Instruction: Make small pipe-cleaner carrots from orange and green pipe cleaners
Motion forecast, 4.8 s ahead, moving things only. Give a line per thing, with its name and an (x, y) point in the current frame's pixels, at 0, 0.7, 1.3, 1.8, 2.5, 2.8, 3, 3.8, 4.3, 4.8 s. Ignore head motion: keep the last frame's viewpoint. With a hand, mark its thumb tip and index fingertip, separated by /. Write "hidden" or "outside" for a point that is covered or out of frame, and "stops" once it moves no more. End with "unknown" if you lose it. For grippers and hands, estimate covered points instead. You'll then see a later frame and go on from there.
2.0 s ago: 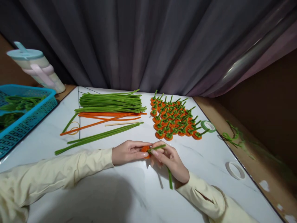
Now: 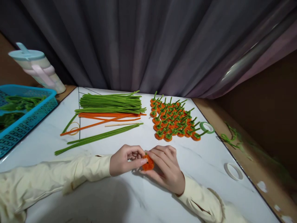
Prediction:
orange pipe-cleaner coil with green stem: (148, 163) (148, 163) (148, 154) (148, 155) (152, 152) (151, 152) (148, 153) (147, 156) stops
left hand: (148, 161)/(145, 162) (150, 162)/(143, 162) (148, 159)/(147, 150) (149, 153)/(146, 152) (148, 146)/(147, 147) (151, 154)/(149, 153) (150, 153)/(147, 155) (150, 162)/(146, 157) (150, 160)/(146, 158) (151, 162)/(145, 159)
right hand: (142, 171)/(147, 153) (143, 171)/(149, 162) (147, 162)/(151, 155) (151, 160)/(149, 158) (148, 160)/(151, 147) (148, 159)/(153, 149) (153, 160)/(149, 154) (151, 162)/(148, 159) (149, 166)/(147, 159) (154, 159)/(147, 161)

